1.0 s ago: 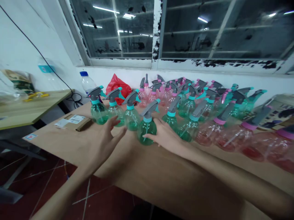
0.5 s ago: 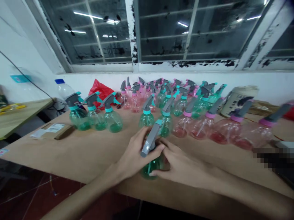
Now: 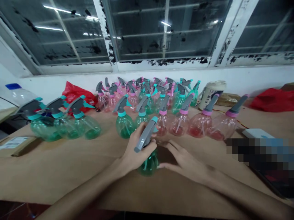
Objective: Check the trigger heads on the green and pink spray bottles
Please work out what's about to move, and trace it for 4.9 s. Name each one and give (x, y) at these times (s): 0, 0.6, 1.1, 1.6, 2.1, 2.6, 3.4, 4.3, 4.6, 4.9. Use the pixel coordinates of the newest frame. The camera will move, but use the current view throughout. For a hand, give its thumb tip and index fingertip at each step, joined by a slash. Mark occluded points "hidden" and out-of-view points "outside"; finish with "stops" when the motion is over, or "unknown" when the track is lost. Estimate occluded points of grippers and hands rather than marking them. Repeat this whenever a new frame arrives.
green spray bottle with grey trigger head: (147, 153) (156, 143) (157, 141) (157, 141) (158, 141) (158, 139) stops
left hand: (154, 141)/(155, 132) (162, 136)/(168, 129) (162, 137)/(167, 130) unknown
right hand: (160, 166)/(158, 144) (169, 159)/(165, 146) stops

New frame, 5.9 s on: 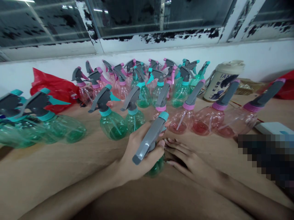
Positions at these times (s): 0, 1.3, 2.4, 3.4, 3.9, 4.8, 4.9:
green spray bottle with grey trigger head: (152, 153) (151, 151) (151, 150) (154, 153) (153, 156) (89, 171) (76, 164)
left hand: (160, 141)/(166, 134) (160, 139)/(164, 128) (162, 140)/(166, 126) (174, 153)/(170, 126) (166, 159)/(161, 127) (92, 175)/(89, 158) (80, 166)/(74, 153)
right hand: (170, 163)/(162, 148) (170, 163)/(163, 148) (171, 163)/(163, 147) (171, 163)/(164, 147) (170, 163)/(163, 149) (137, 154)/(137, 144) (125, 150)/(126, 139)

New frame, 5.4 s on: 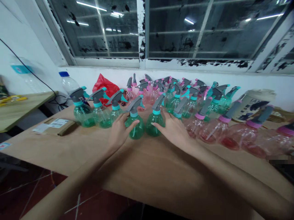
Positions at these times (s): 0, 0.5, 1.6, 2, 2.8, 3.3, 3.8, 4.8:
green spray bottle with grey trigger head: (135, 120) (135, 117) (135, 113) stops
green spray bottle with grey trigger head: (156, 119) (156, 119) (191, 158) (196, 153) (198, 150) (199, 149) (198, 150) hidden
left hand: (138, 121)/(134, 114) (137, 118)/(131, 108) (205, 145)/(205, 138) (207, 141)/(210, 135) (210, 143)/(209, 139) (209, 142)/(212, 132) (209, 144)/(213, 129) unknown
right hand: (155, 122)/(162, 107) (150, 122)/(162, 109) (199, 177)/(197, 152) (206, 167)/(201, 149) (205, 162)/(198, 150) stops

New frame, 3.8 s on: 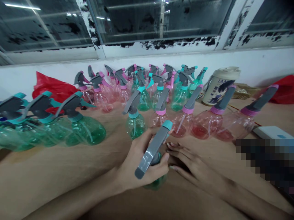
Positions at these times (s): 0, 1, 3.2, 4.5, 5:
right hand: (174, 168)/(167, 153) (174, 168)/(167, 153) (178, 164)/(172, 147) stops

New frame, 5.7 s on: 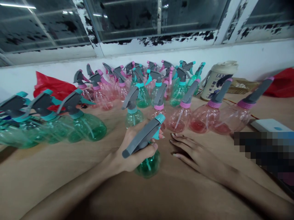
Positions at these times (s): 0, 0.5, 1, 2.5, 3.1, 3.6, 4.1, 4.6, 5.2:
green spray bottle with grey trigger head: (146, 151) (147, 153) (148, 154) (110, 122) (109, 118) stops
green spray bottle with grey trigger head: (133, 114) (133, 114) (133, 114) (133, 127) (146, 171) (155, 156) (157, 150) stops
right hand: (177, 156)/(170, 142) (177, 156)/(170, 142) (176, 154)/(169, 142) (128, 135)/(138, 119) (141, 194)/(147, 152) (173, 165)/(169, 143) (175, 154)/(169, 138) (176, 156)/(169, 140) (176, 158)/(170, 141)

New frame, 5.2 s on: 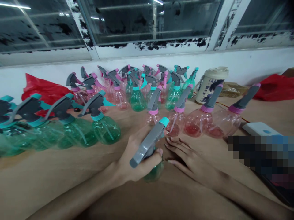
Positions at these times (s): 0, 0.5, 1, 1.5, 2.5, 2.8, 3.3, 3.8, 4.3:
left hand: (158, 149)/(160, 146) (158, 148)/(158, 143) (155, 146)/(155, 142) (156, 146)/(162, 134) unknown

